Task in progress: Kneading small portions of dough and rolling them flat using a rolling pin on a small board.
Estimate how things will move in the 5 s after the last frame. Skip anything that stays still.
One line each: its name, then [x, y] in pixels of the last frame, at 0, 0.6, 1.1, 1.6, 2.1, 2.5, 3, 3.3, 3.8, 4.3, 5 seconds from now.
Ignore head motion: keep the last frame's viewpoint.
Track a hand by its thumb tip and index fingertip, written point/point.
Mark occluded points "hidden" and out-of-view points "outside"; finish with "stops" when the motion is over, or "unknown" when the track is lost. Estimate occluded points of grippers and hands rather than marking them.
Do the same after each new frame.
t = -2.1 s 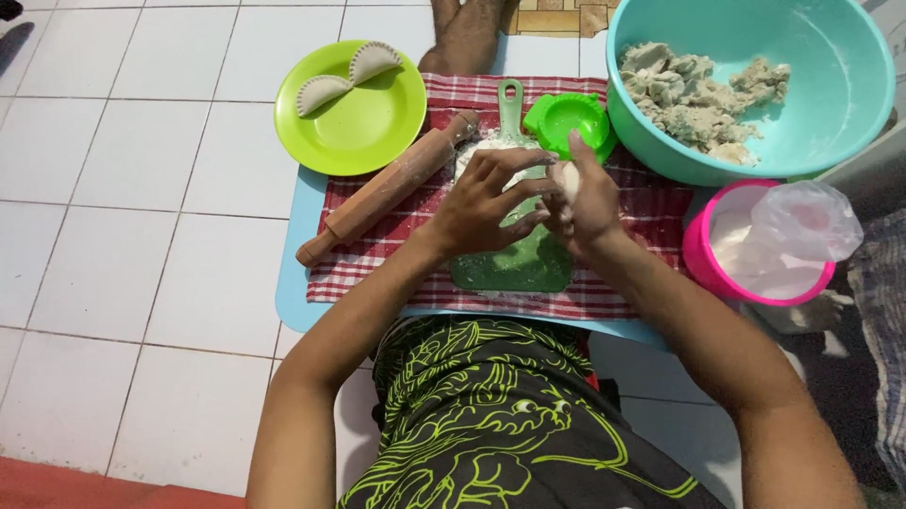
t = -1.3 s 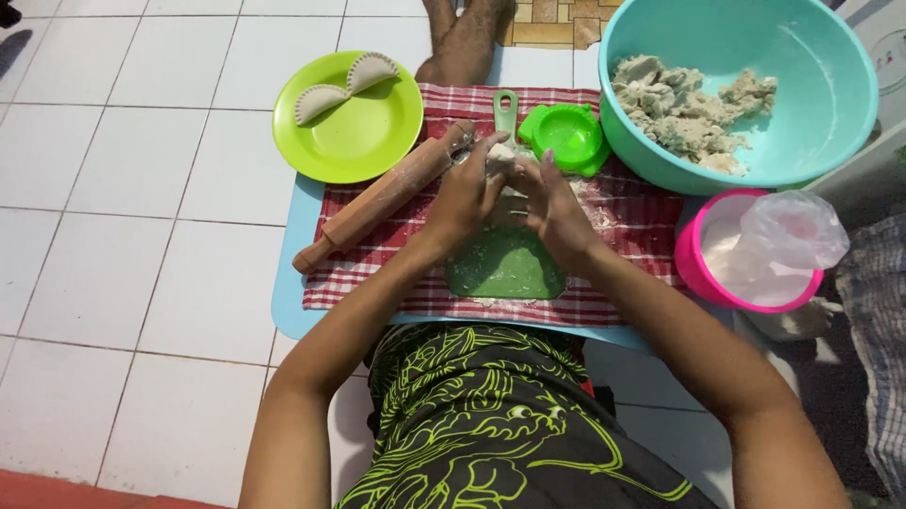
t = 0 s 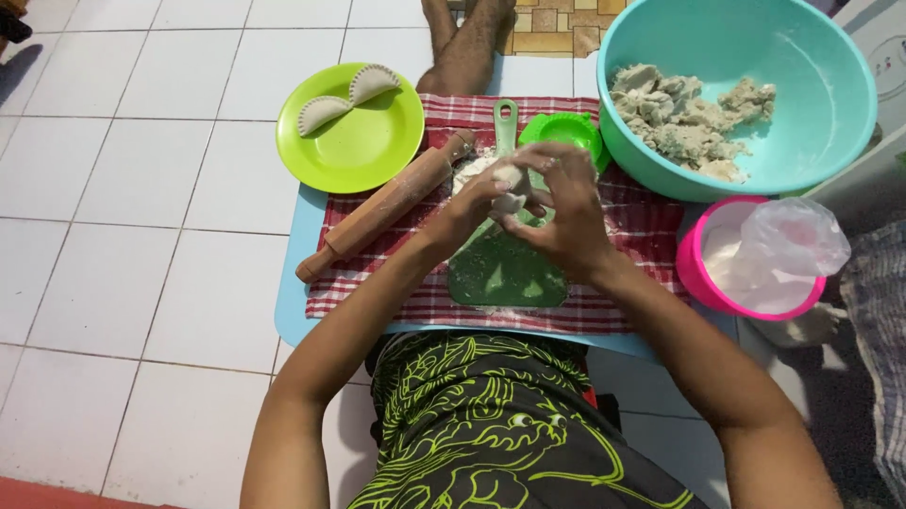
small piece of dough: [508, 187] [512, 183] [522, 182] [505, 174] [493, 160] [514, 182] [523, 184] [515, 185] [510, 188] [516, 181] [503, 179]
left hand: [510, 186]/[534, 161] [528, 197]/[509, 215] [520, 187]/[531, 222] [452, 132]/[545, 167] [484, 150]/[514, 171] [507, 201]/[523, 174] [512, 193]/[533, 140] [525, 199]/[535, 157] [515, 195]/[533, 155] [530, 220]/[507, 132] [512, 184]/[512, 166]
right hand: [496, 211]/[509, 157] [528, 179]/[524, 165] [528, 170]/[527, 156] [504, 197]/[506, 158] [537, 169]/[535, 141] [546, 155]/[519, 155] [528, 170]/[509, 175] [525, 166]/[509, 178] [496, 204]/[499, 194] [515, 182]/[498, 182] [521, 191]/[485, 184]

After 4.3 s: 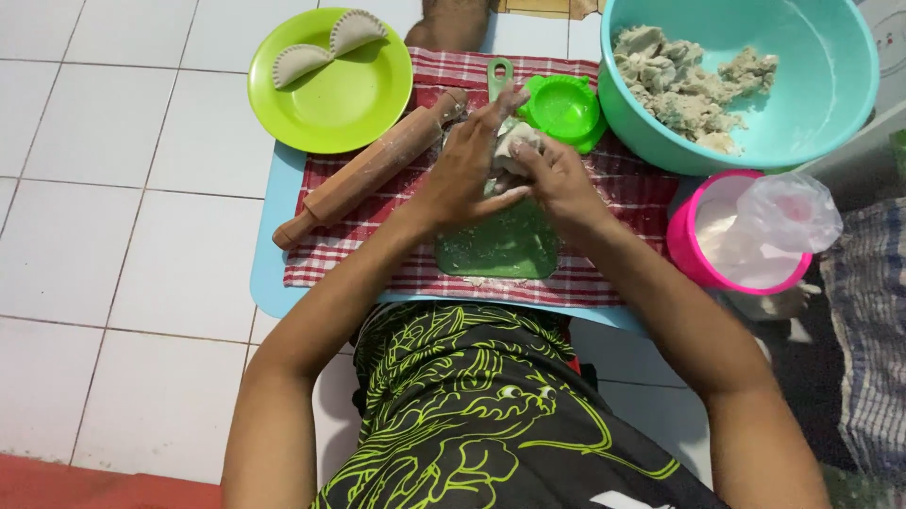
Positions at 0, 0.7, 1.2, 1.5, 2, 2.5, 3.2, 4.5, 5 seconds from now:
small piece of dough: [517, 147] [504, 143] [525, 127] [507, 134] [511, 158] [545, 156] [547, 173] [552, 176] [564, 181]
left hand: [527, 189]/[509, 92] [513, 150]/[514, 129] [520, 167]/[518, 99] [533, 169]/[519, 101] [523, 166]/[530, 148] [543, 172]/[522, 128] [558, 222]/[567, 152] [559, 189]/[574, 151] [538, 229]/[548, 135]
right hand: [515, 147]/[496, 147] [523, 157]/[484, 149] [544, 125]/[507, 144] [535, 131]/[485, 135] [535, 131]/[470, 156] [546, 122]/[525, 125] [581, 115]/[521, 144] [576, 130]/[538, 132] [593, 117]/[576, 192]

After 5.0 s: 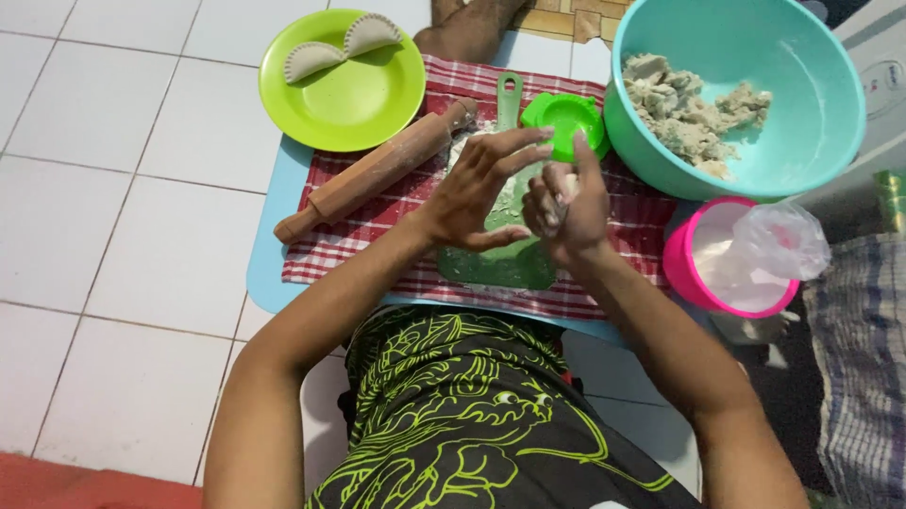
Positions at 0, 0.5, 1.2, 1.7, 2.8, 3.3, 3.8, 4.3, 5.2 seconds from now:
small piece of dough: [562, 192] [488, 177] [502, 179] [539, 176] [560, 191] [490, 192] [474, 179] [536, 185] [510, 192]
left hand: [535, 237]/[551, 148] [527, 178]/[526, 146] [507, 183]/[512, 171] [537, 193]/[541, 162] [542, 217]/[555, 164] [522, 174]/[523, 169] [472, 163]/[472, 200] [547, 202]/[546, 144] [550, 198]/[538, 131]
right hand: [593, 135]/[573, 204] [576, 151]/[479, 163] [553, 130]/[517, 141] [573, 136]/[520, 132] [594, 136]/[563, 194] [577, 145]/[523, 201] [552, 146]/[502, 169] [565, 142]/[521, 152] [576, 151]/[485, 143]

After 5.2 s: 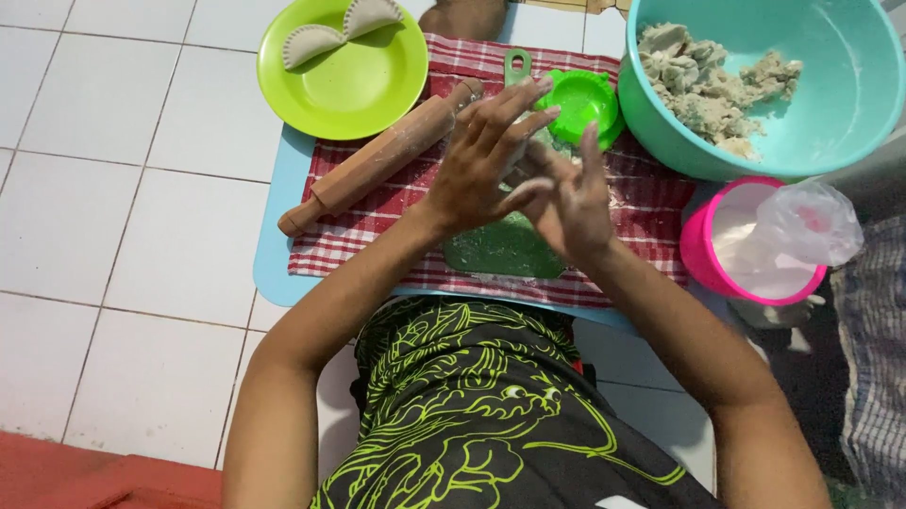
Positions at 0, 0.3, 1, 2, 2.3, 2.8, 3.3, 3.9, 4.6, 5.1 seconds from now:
small piece of dough: [521, 175] [511, 178] [473, 170] [588, 150] [591, 128] [554, 127] [539, 127] [507, 151] [490, 166] [507, 177]
left hand: [564, 180]/[552, 108] [542, 166]/[537, 162] [436, 126]/[490, 90] [525, 132]/[520, 73] [508, 204]/[514, 148] [509, 251]/[500, 185] [524, 270]/[533, 212] [499, 205]/[490, 190] [512, 194]/[497, 139] [524, 234]/[512, 164]
right hand: [593, 130]/[495, 122] [593, 127]/[512, 187] [567, 128]/[513, 148] [623, 100]/[596, 161] [638, 102]/[571, 121] [587, 109]/[556, 103] [536, 135]/[540, 106] [513, 152]/[503, 145] [530, 155]/[497, 153] [512, 161]/[494, 176]

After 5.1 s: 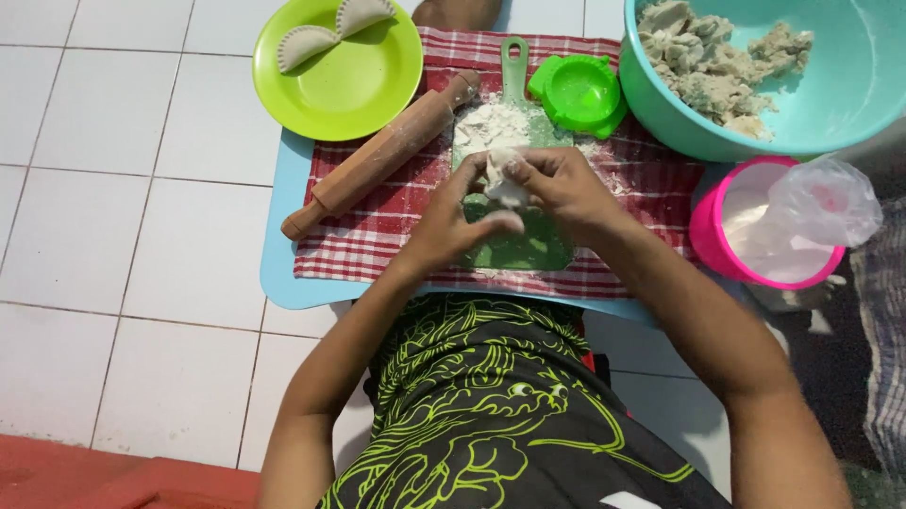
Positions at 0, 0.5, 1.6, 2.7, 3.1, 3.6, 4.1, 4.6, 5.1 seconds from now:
small piece of dough: [505, 175] [494, 170] [503, 209] [510, 212] stops
wooden rolling pin: [381, 154] [381, 154] [381, 154] [495, 224] [508, 228] [510, 184] [517, 227] [513, 212] [514, 209]
left hand: [526, 232]/[510, 162] [479, 173]/[460, 106] [503, 270]/[507, 215] [469, 241]/[475, 208] [482, 252]/[486, 207] [489, 148]/[481, 120] [487, 244]/[484, 203] [487, 211]/[472, 179] [490, 204]/[480, 136]
right hand: [510, 159]/[493, 174] [499, 194]/[486, 186] [520, 260]/[518, 220] [515, 252]/[536, 194] [533, 247]/[542, 202] [545, 154]/[546, 122] [541, 255]/[557, 196] [546, 211]/[563, 186] [536, 214]/[546, 157]

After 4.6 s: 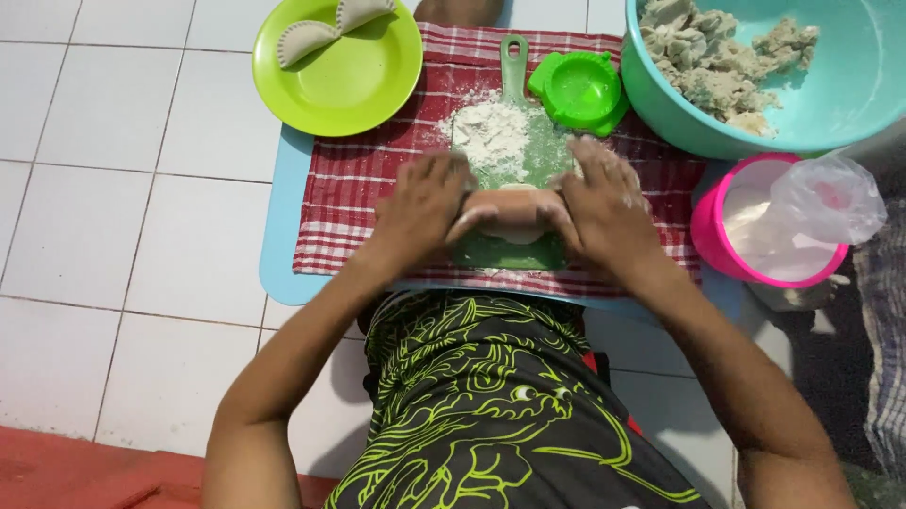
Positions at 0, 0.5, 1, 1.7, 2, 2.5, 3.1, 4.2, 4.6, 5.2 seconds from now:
wooden rolling pin: [511, 211] [512, 208] [507, 201] [511, 226] [494, 197] [461, 162] [455, 160] [511, 220] [507, 218] [512, 160]
left hand: [485, 209]/[469, 176] [488, 202]/[477, 133] [486, 199]/[472, 123] [484, 249]/[488, 193] [453, 228]/[456, 184] [420, 216]/[407, 166] [422, 211]/[402, 163] [458, 240]/[460, 197] [481, 226]/[475, 187] [487, 99]/[477, 43]
right hand: [544, 209]/[563, 183] [535, 213]/[545, 154] [526, 201]/[545, 134] [534, 252]/[540, 219] [658, 248]/[702, 217] [519, 219]/[536, 189] [518, 212]/[518, 183] [548, 233]/[578, 192] [542, 229]/[558, 198] [558, 119]/[570, 114]

